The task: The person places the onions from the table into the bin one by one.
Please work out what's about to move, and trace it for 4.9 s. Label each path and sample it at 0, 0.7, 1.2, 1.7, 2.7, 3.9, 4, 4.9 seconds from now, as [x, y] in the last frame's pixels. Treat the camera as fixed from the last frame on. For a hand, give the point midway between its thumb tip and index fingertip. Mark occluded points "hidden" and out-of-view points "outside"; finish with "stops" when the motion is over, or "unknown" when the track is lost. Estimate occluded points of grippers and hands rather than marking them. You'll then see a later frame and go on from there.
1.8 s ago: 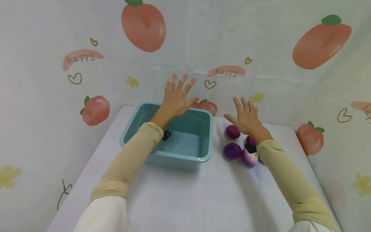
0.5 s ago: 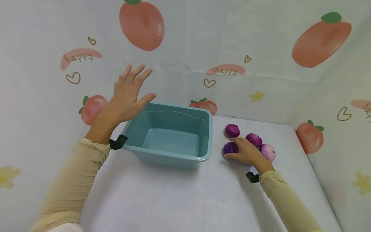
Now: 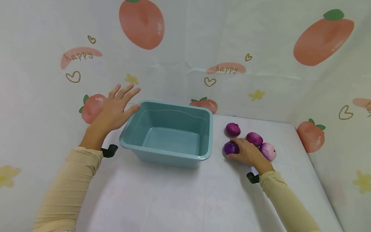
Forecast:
dark purple onion: [232, 149] [231, 148] [232, 137] [233, 120] [192, 103] [147, 122] [147, 124] [146, 143]
left hand: [136, 97] [134, 112] [133, 113] stops
right hand: [228, 149] [228, 147] [229, 136] [231, 119] [189, 102] [143, 121] [143, 123] [141, 144]

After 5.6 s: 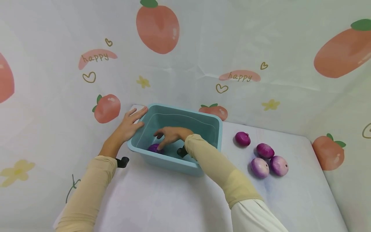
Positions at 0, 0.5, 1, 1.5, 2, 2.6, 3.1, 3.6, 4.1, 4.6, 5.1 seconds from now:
magenta onion: [242, 139] [242, 139] [242, 139] [242, 139] [242, 139] [241, 139] [238, 140] [239, 138] [237, 122] [227, 109] [192, 107]
right hand: [152, 142] [153, 129] [179, 112] [219, 104] [240, 121] [238, 133] [234, 138] [235, 135] [234, 118] [224, 105] [189, 103]

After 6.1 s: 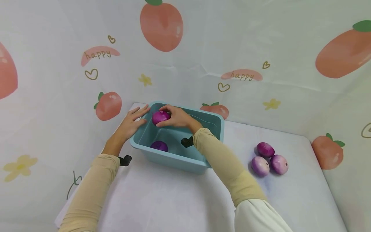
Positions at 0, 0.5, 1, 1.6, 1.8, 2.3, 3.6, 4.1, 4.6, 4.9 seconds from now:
magenta onion: [161, 119] [165, 133] [164, 134] [166, 132] stops
right hand: [156, 118] [161, 132] [159, 131] [158, 128] [157, 123] [171, 109] [262, 129] [266, 144] [265, 149] [265, 150]

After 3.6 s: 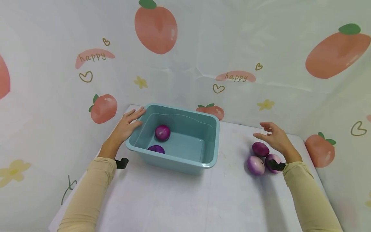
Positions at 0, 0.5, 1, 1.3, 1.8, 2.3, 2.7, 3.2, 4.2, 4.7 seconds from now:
magenta onion: [260, 149] [260, 149] [261, 149] [261, 149] [260, 138] [252, 118] [231, 104] [192, 100] [164, 132] [173, 147]
right hand: [257, 129] [261, 143] [260, 148] [259, 149] [258, 138] [252, 116] [230, 101] [189, 98] [160, 132] [168, 148]

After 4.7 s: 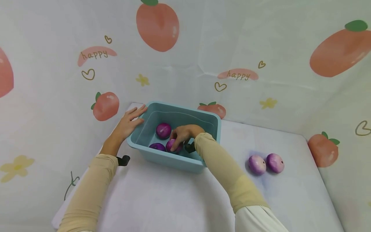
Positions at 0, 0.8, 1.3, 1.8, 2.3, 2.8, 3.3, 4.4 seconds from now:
magenta onion: [174, 146] [175, 153] stops
pale pink and purple onion: [275, 163] [275, 163] [275, 163] [275, 163] [275, 163] [275, 163] [274, 164] [277, 154]
right hand: [169, 146] [167, 145] [164, 131] [188, 115] [236, 116] [266, 143] [269, 156] [272, 147]

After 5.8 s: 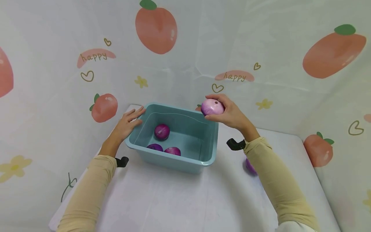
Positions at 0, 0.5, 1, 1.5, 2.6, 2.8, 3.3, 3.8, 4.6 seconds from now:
pale pink and purple onion: [212, 108] [182, 110] [168, 119] [173, 128] [172, 141] stops
right hand: [205, 107] [175, 109] [162, 119] [167, 128] [166, 130] [164, 126] [180, 115] [213, 116] [247, 147]

